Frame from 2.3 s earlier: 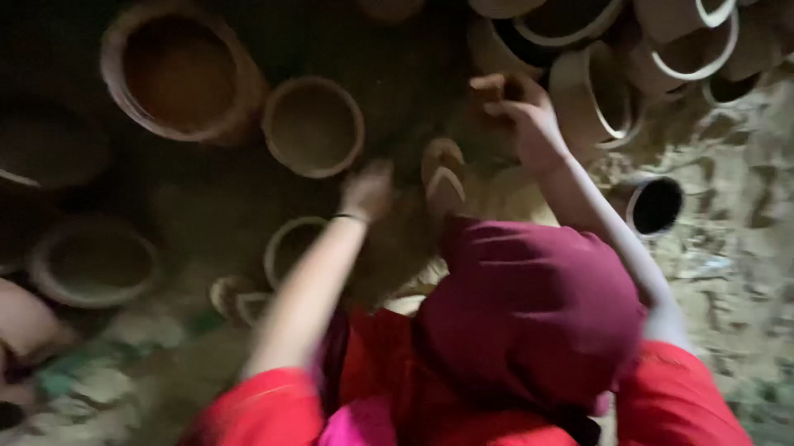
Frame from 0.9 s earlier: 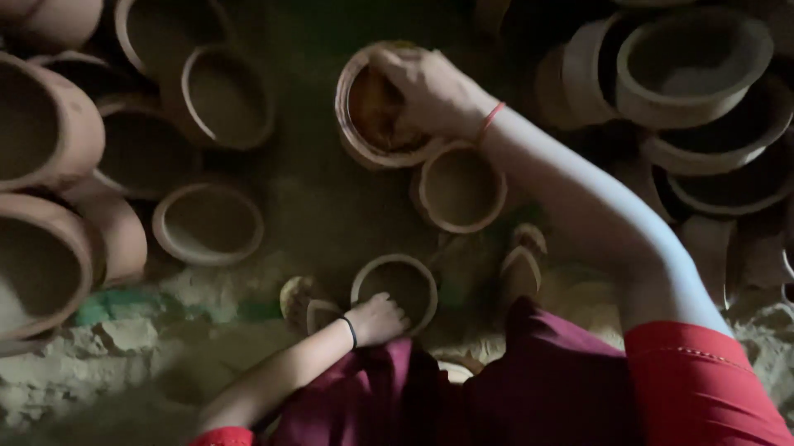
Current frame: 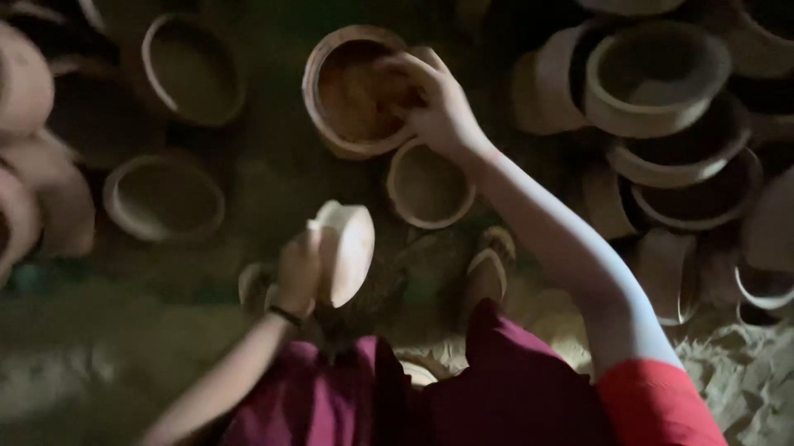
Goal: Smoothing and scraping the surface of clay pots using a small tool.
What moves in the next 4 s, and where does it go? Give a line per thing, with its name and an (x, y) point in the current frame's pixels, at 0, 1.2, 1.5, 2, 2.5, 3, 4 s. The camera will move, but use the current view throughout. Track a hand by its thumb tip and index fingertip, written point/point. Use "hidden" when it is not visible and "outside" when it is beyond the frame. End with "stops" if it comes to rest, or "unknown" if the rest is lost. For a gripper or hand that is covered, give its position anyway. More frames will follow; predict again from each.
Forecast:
small clay-soaked sponge: (395, 93) (311, 223) (386, 206) (380, 143) (388, 154) (323, 280) (358, 220)
shallow clay bowl: (344, 254) (320, 180) (313, 177) (290, 197) (296, 196) (304, 178) (360, 262)
left hand: (320, 225)/(327, 240) (200, 217)/(273, 182) (165, 228)/(251, 194) (185, 232)/(229, 195) (204, 220)/(238, 186) (198, 207)/(253, 166) (286, 264)/(379, 258)
right hand: (393, 107)/(381, 66) (340, 242)/(307, 223) (387, 205)/(381, 193) (375, 130)/(370, 107) (390, 182)/(386, 149) (357, 292)/(328, 290) (373, 242)/(347, 215)

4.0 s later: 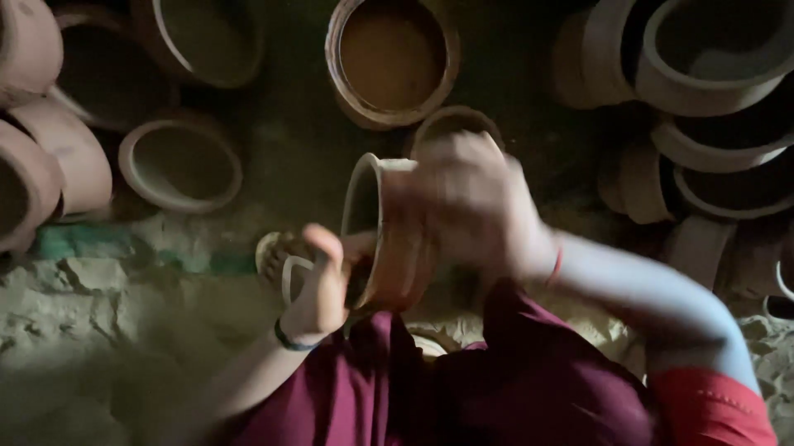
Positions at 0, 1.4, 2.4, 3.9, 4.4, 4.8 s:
small clay-soaked sponge: (403, 192) (456, 174) (438, 246) (447, 247) (522, 164) (579, 150)
shallow clay bowl: (387, 235) (435, 218) (425, 226) (482, 195) (472, 204) (483, 155)
left hand: (315, 229)/(410, 234) (374, 173)/(450, 196) (378, 158)/(444, 196) (387, 178)/(460, 220) (399, 187)/(458, 209) (472, 118)/(484, 140)
right hand: (414, 219)/(393, 185) (459, 199)/(447, 174) (447, 263)/(430, 250) (468, 261)/(451, 248) (517, 170)/(512, 153) (589, 154)/(582, 139)

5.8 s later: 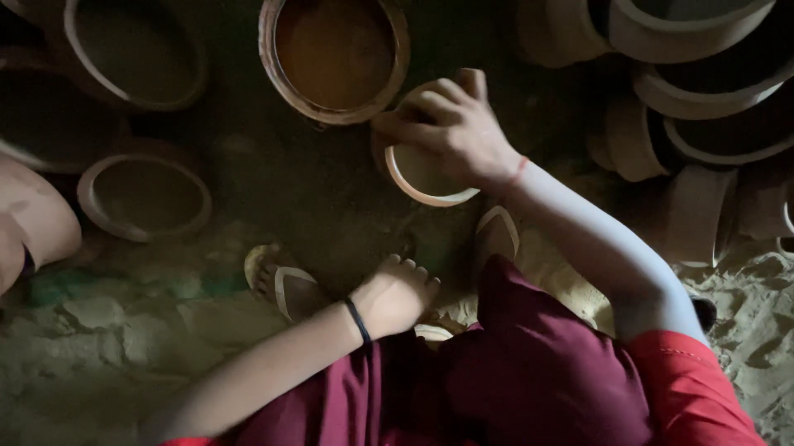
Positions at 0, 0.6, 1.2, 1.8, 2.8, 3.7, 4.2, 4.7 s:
small clay-soaked sponge: (390, 134) (476, 91) (541, 65) (586, 146) (535, 159) (576, 173) (624, 159) (516, 204)
shallow clay bowl: (434, 149) (434, 149) (434, 149) (238, 306) (75, 147) stops
shallow clay bowl: (689, 22) (689, 22) (689, 22) (689, 22) (689, 22) outside (453, 220) (404, 163)
left hand: (423, 297)/(424, 289) (419, 300)/(419, 289) (395, 221)/(407, 165) (247, 281)/(243, 315) (393, 107)/(417, 42) (713, 87)/outside (373, 155)/(409, 160) (256, 172)/(344, 143)
right hand: (419, 141)/(388, 120) (488, 113)/(465, 94) (540, 100)/(569, 49) (589, 159)/(606, 117) (544, 180)/(551, 140) (591, 184)/(580, 160) (652, 170)/(650, 126) (537, 223)/(528, 202)

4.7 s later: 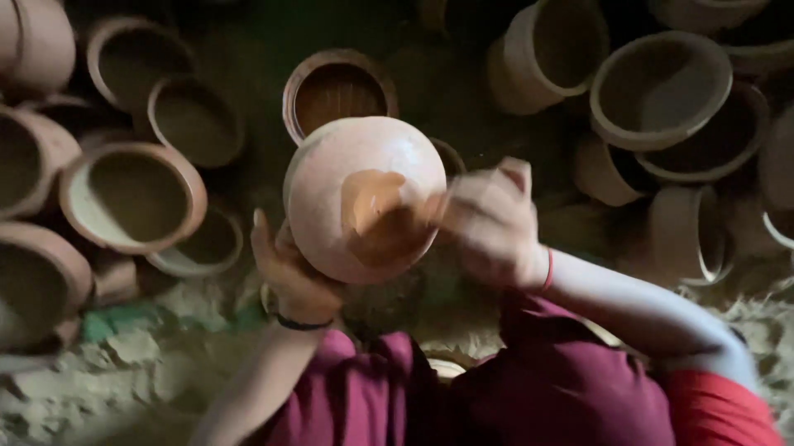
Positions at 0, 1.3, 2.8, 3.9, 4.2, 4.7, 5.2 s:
small clay-soaked sponge: (428, 213) (404, 131) (352, 210) (367, 281) (376, 189) stops
shallow clay bowl: (365, 198) (340, 222) (360, 243) (369, 271) (383, 260) (379, 254) (379, 250)
left hand: (250, 218)/(317, 190) (229, 265)/(291, 226) (307, 247)/(345, 222) (291, 255)/(387, 254) (318, 277)/(394, 250) (311, 247)/(388, 241) (312, 247)/(394, 240)
right hand: (452, 226)/(431, 209) (408, 154)/(388, 121) (379, 252)/(344, 216) (385, 286)/(356, 289) (389, 212)/(357, 189) (379, 202)/(353, 189) (396, 212)/(368, 198)

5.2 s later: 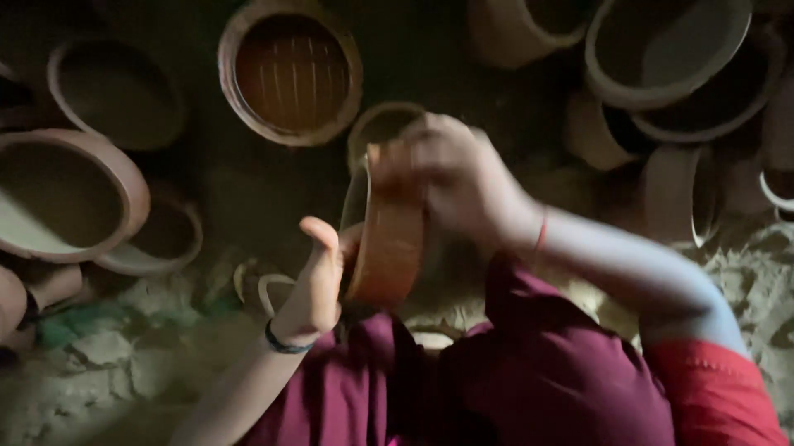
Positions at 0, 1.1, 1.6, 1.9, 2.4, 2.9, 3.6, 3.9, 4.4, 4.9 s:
small clay-soaked sponge: (391, 167) (396, 171) (411, 152) (375, 254) (465, 123) (504, 121) (465, 167) (360, 157) (423, 204) (457, 169)
shallow clay bowl: (382, 229) (396, 231) (396, 222) (383, 203) (391, 217) (409, 164) (410, 159) (410, 159) (422, 150) (392, 171)
left hand: (310, 223)/(401, 220) (347, 202)/(416, 211) (334, 192)/(411, 193) (303, 161)/(396, 169) (315, 225)/(397, 236) (409, 121)/(438, 140) (395, 306)/(378, 289) (414, 261)/(402, 258) (379, 209)/(393, 166) (375, 232)/(384, 211)
right hand: (409, 189)/(379, 171) (409, 198)/(389, 177) (422, 182)/(401, 170) (412, 272)/(377, 284) (461, 120)/(447, 109) (514, 123)/(507, 103) (480, 178)/(460, 174) (390, 155)/(349, 158) (425, 224)/(423, 187) (455, 195)/(463, 164)

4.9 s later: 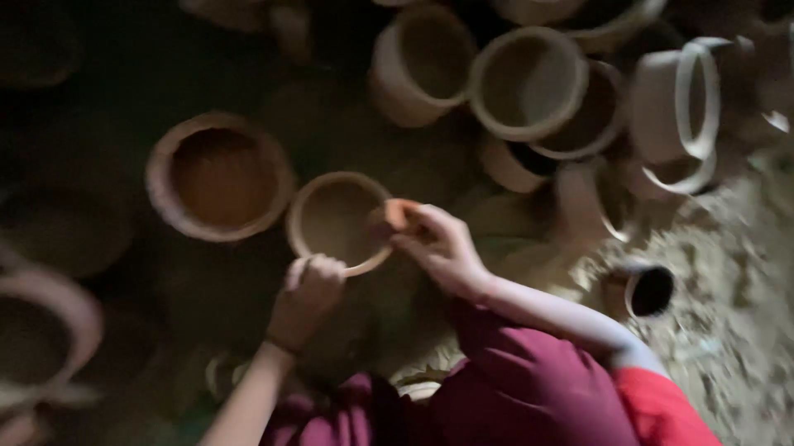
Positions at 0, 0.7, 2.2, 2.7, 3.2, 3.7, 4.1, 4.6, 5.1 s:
small clay-soaked sponge: (395, 217) (412, 207) (458, 227) (412, 167) (207, 147) (218, 159) (212, 155) (186, 155) (176, 168)
shallow clay bowl: (341, 223) outside hidden outside stops
shallow clay bowl: (527, 84) (527, 84) (591, 133) (340, 353) (321, 360) (305, 362) (312, 351) (304, 350) (300, 357)
left hand: (333, 285)/(339, 263) (24, 245)/(14, 234) (520, 169)/(537, 160) (306, 323)/(314, 328) (326, 337)/(317, 362) (324, 345)/(311, 364) (324, 338)/(312, 356) stops
right hand: (397, 241)/(400, 211) (419, 222)/(414, 187) (467, 226)/(467, 208) (407, 187)/(403, 144) (240, 156)/(196, 146) (243, 175)/(218, 156) (237, 179)/(224, 163) (201, 169)/(180, 142) (186, 197)/(167, 179)

